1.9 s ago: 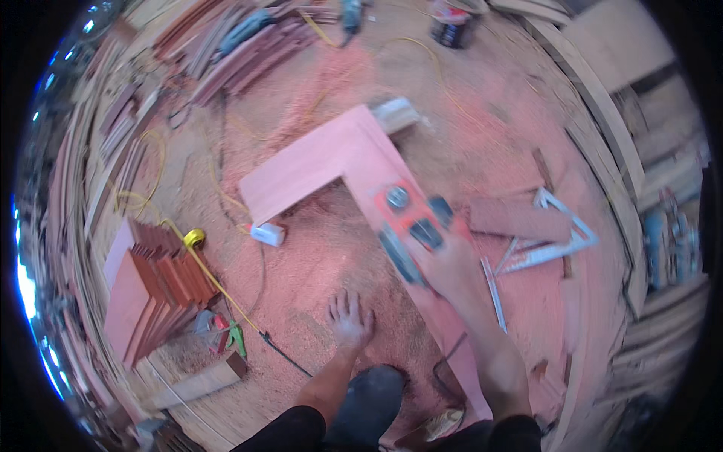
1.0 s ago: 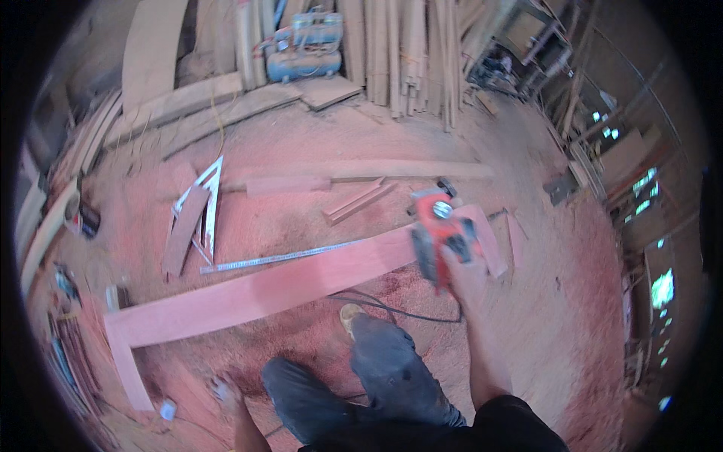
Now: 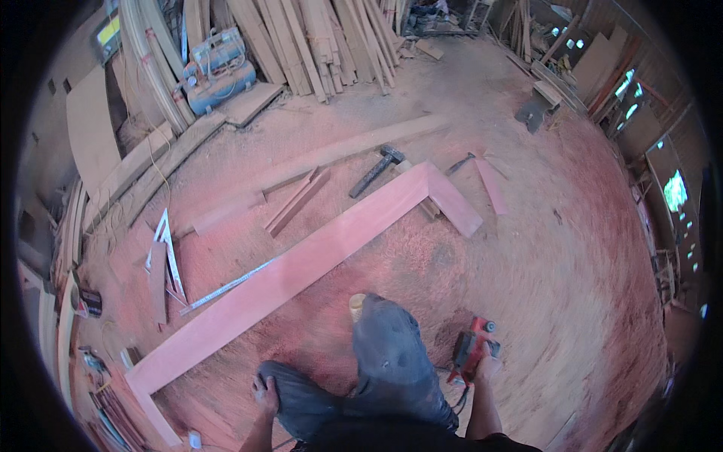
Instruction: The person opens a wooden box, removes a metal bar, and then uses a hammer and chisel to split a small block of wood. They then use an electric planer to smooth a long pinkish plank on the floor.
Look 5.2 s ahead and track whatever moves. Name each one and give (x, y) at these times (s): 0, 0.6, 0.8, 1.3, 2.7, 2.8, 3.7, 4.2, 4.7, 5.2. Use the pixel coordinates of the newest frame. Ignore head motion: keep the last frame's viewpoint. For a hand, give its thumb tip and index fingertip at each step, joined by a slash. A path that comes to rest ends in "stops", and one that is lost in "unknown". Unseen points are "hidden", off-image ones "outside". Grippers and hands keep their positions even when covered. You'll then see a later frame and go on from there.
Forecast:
red electric planer: (473, 351) (470, 310) (471, 310) hidden (463, 310) (461, 297) stops
small brown wooden block: (493, 168) (493, 168) (493, 168) (493, 168) (493, 168) (493, 168) (499, 165) (496, 166) (497, 168) (469, 140)
left hand: (270, 378)/(254, 373) (272, 382)/(256, 378) (275, 378)/(259, 376) (286, 365)/(270, 363) (260, 334)/(259, 328) (283, 312)/(281, 307) (484, 174)/(492, 161) (483, 168)/(490, 159) (485, 170)/(494, 159) (454, 128)/(455, 139)
right hand: (484, 344)/(484, 348) (473, 302)/(475, 308) (477, 304)/(478, 308) (443, 289)/(457, 271) (476, 289)/(476, 283) (487, 271)/(485, 267) (491, 224)/(502, 228) (490, 225)/(502, 228) (490, 226)/(502, 229) (496, 226)/(505, 230)

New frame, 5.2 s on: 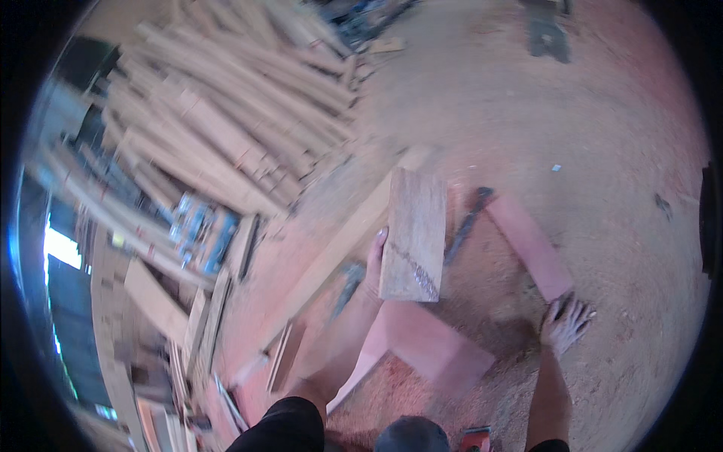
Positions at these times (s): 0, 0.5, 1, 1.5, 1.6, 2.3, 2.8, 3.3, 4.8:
small brown wooden block: (413, 235) (216, 420) outside outside outside outside outside outside outside
left hand: (377, 229)/(409, 224) (257, 388)/(284, 373) (289, 445)/(301, 431) outside/(295, 445) outside/(283, 447) outside outside outside outside
right hand: (558, 303)/(579, 296) (530, 295)/(542, 280) (264, 429)/(262, 416) (261, 449)/(266, 426) (258, 450)/(264, 428) (216, 448)/(223, 433) outside/(211, 431) outside/(222, 443) (226, 443)/(227, 435)

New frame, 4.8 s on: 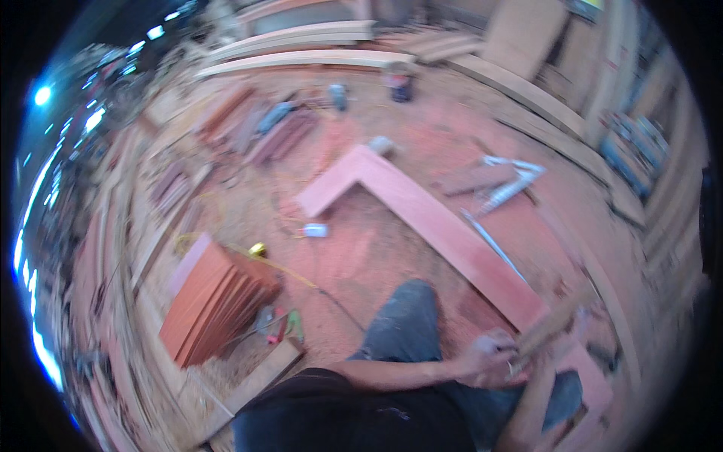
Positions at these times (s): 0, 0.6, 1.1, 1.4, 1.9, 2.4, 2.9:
small brown wooden block: (554, 324) (552, 315) (594, 379) (572, 437) (539, 416) (534, 410) (518, 415)
black hammer: (602, 356) (602, 356) (602, 356) (602, 356) (602, 356) (614, 357) (559, 370)
left hand: (511, 355)/(515, 349) (508, 357)/(507, 326) (473, 342)/(474, 333) (508, 323)/(507, 318) (586, 346)/(591, 336) (607, 354)/(605, 351) (553, 380)/(561, 365)
right hand: (578, 315)/(576, 302) (586, 307)/(576, 287) (622, 393)/(625, 382) (599, 445)/outside (522, 426)/(532, 442) (511, 418)/(530, 431) (494, 427)/(516, 434)

